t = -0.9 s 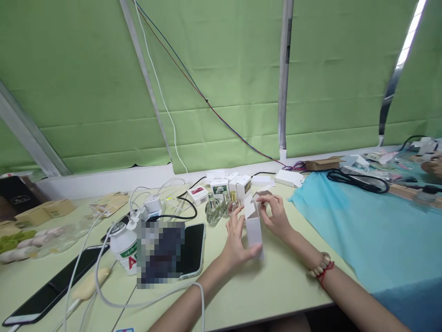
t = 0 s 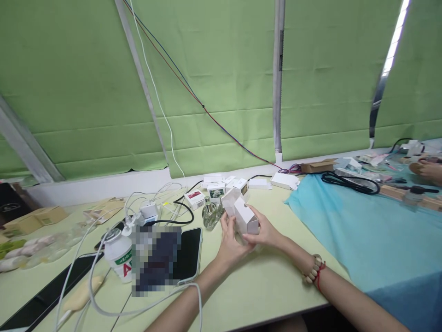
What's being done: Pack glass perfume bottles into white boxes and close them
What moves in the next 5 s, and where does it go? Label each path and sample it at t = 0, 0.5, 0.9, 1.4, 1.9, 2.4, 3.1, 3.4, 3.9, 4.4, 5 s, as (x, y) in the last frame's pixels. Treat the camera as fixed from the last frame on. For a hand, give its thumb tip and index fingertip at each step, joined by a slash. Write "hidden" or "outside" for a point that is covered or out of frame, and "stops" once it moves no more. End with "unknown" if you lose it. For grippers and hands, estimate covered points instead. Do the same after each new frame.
plain white cardboard box liner: (247, 219) (256, 217) (259, 214) (259, 218) (261, 216) (242, 180) (244, 174) (229, 190) (229, 194) (228, 200) (229, 200)
white perfume box with flower picture: (232, 205) (236, 207) (237, 209) (243, 219) (234, 215) (231, 224) (228, 214) (228, 218) (231, 222) (234, 223) (235, 224)
left hand: (255, 240)/(241, 217) (240, 221)/(228, 209) (246, 225)/(228, 209) (249, 230)/(229, 208) (234, 222)/(216, 205) (228, 221)/(222, 207) (228, 218)/(212, 210) (227, 216)/(212, 208) (231, 222)/(217, 214) (232, 223)/(221, 217) (233, 223)/(221, 217)
right hand: (243, 236)/(240, 207) (258, 204)/(255, 203) (260, 201)/(254, 206) (256, 205)/(250, 212) (259, 204)/(260, 194) (238, 175)/(247, 165) (241, 165)/(244, 156) (222, 180)/(228, 173) (221, 187)/(230, 177) (218, 191)/(227, 181) (218, 195)/(226, 181)

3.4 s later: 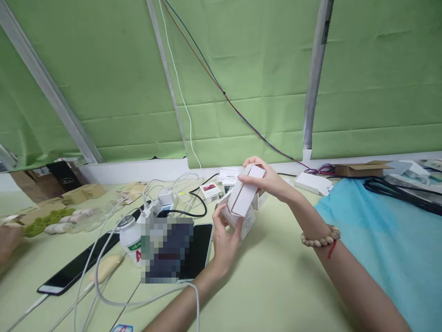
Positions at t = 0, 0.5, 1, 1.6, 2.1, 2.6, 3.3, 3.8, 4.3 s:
plain white cardboard box liner: (246, 190) (246, 194) (243, 200) (244, 200) (245, 201) (245, 201) hidden hidden hidden
white perfume box with flower picture: (242, 219) (245, 224) (249, 227) (250, 227) (250, 225) (250, 224) (249, 220) (251, 223) (249, 231)
left hand: (240, 218)/(224, 206) (245, 224)/(230, 213) (246, 225)/(234, 217) (247, 226)/(234, 217) (247, 225)/(244, 218) (247, 224)/(243, 219) (244, 225)/(234, 210) (244, 225)/(240, 210) (234, 217)/(231, 209)
right hand: (239, 178)/(245, 169) (237, 185)/(248, 173) (232, 188)/(244, 177) (232, 193)/(242, 178) (234, 196)/(244, 180) (241, 208)/(242, 180) (248, 199)/(249, 199) (255, 200)/(256, 200) (252, 196)/(252, 197)

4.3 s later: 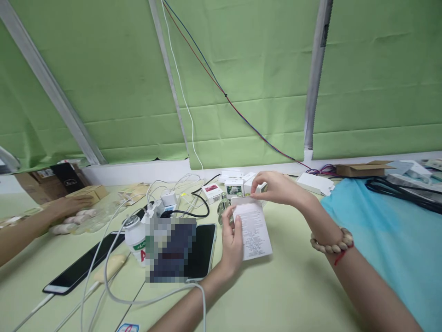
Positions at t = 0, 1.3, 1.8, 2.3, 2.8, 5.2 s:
white perfume box with flower picture: (252, 230) (235, 222) (241, 196) (246, 201) (252, 207) (262, 271)
left hand: (237, 216)/(234, 208) (214, 211)/(210, 209) (240, 217)/(207, 196) (242, 219)/(235, 201) (263, 232)/(226, 199) (251, 232)/(248, 236)
right hand: (255, 195)/(255, 196) (236, 213)/(231, 200) (242, 180)/(241, 168) (250, 181)/(250, 177) (257, 206)/(249, 167) (252, 200)/(242, 193)

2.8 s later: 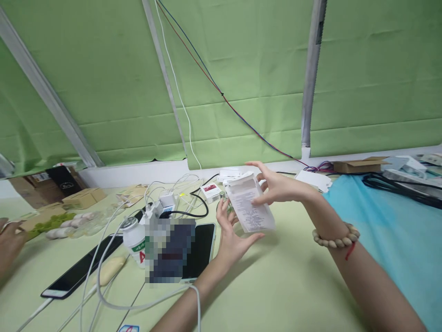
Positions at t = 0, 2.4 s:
white perfume box with flower picture: (250, 206) (261, 269)
left hand: (261, 231)/(224, 199) (250, 231)/(247, 235)
right hand: (255, 205)/(246, 166) (250, 199)/(241, 192)

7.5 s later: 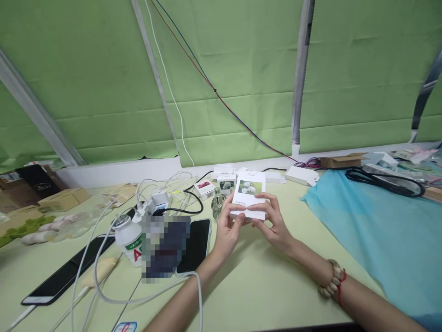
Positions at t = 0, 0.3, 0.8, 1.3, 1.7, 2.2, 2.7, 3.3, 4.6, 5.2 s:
white perfume box with flower picture: (249, 196) (249, 198) (259, 230) (273, 238) (258, 239) (259, 234) (267, 237) (238, 213) (256, 225) (250, 220)
clear glass perfume bottle: (217, 211) (217, 211) (217, 211) (217, 211) (217, 211) (224, 216) (237, 219) (269, 206) (275, 206) (277, 207)
left hand: (244, 213)/(245, 212) (236, 207)/(229, 193) (255, 223)/(247, 215) (274, 255)/(258, 215) (253, 237)/(241, 216) (257, 243)/(249, 227) (262, 254)/(264, 234) (250, 221)/(244, 225) (256, 236)/(247, 213) (248, 211)/(228, 198)
right hand: (254, 219)/(249, 210) (260, 222)/(254, 217) (275, 198)/(274, 190) (259, 200)/(256, 200) (220, 199)/(214, 188) (220, 208)/(214, 201) (240, 218)/(242, 213) (266, 198)/(269, 195) (274, 209)/(270, 199) (279, 210)/(272, 201)

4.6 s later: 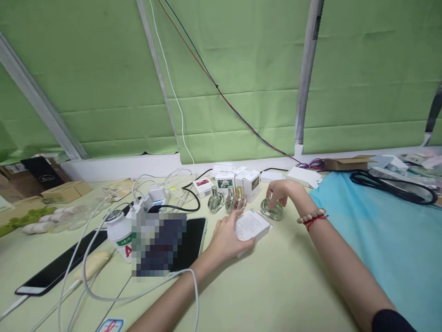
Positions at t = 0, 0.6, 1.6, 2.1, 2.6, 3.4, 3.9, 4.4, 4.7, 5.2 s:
white perfume box with flower picture: (251, 227) (245, 222) (246, 221) (247, 220) (244, 216) (242, 215) (240, 217) (241, 219) stops
clear glass perfume bottle: (272, 208) (274, 209) (244, 195) (242, 207) (242, 206) (240, 206) hidden hidden hidden hidden
left hand: (251, 239)/(243, 214) (243, 213)/(224, 198) (244, 217)/(231, 208) (244, 218)/(237, 204) (238, 213)/(232, 201) (237, 210)/(231, 198) (232, 209)/(235, 205) (234, 212)/(241, 209) (233, 213)/(236, 208) (233, 213)/(230, 203)
right hand: (272, 211)/(268, 200) (276, 213)/(270, 202) (254, 200)/(241, 191) (251, 210)/(242, 205) (255, 194)/(246, 197) (251, 197)/(240, 196) (252, 203)/(243, 202) (256, 212)/(247, 206) (255, 213)/(258, 199) (255, 210)/(257, 200)

